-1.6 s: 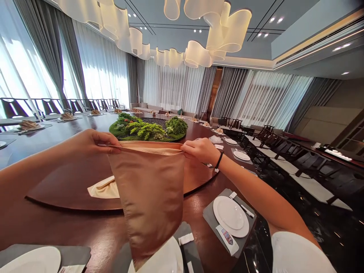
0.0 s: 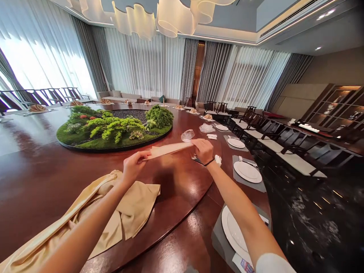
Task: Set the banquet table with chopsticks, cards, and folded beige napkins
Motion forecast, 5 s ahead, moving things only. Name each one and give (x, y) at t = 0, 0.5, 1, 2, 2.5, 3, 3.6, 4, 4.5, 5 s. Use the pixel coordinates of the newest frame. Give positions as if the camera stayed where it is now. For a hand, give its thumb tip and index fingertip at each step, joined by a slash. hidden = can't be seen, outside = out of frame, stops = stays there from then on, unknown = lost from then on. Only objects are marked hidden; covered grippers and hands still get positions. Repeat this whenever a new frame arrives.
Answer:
folded beige napkin: (169, 149) (165, 189) (166, 190) (165, 190) (165, 189) (165, 191) (163, 186) (164, 184) (160, 193) (160, 192)
loose pile of beige napkins: (100, 216) (94, 216) (90, 207) (69, 225) stops
left hand: (145, 160)/(147, 159) (146, 218)/(151, 209) (135, 191)/(134, 190) (166, 199)/(168, 190) (164, 224)/(170, 212) (164, 223)/(168, 216) (156, 223)/(160, 222) (160, 219)/(161, 215) (145, 231)/(146, 231) (150, 225)/(152, 220)
right hand: (195, 145)/(191, 143) (187, 208)/(182, 203) (188, 211)/(181, 206) (187, 212)/(179, 205) (165, 191)/(162, 184) (168, 169)/(166, 165) (189, 211)/(182, 210) unknown

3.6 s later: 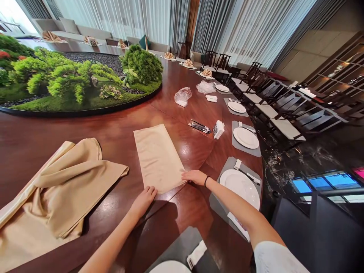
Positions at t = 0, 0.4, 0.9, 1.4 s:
folded beige napkin: (158, 157) (158, 155) (155, 166) (155, 164)
left hand: (153, 195)/(158, 193) (157, 190)/(158, 186) (141, 205)/(143, 204) (147, 198)/(149, 193)

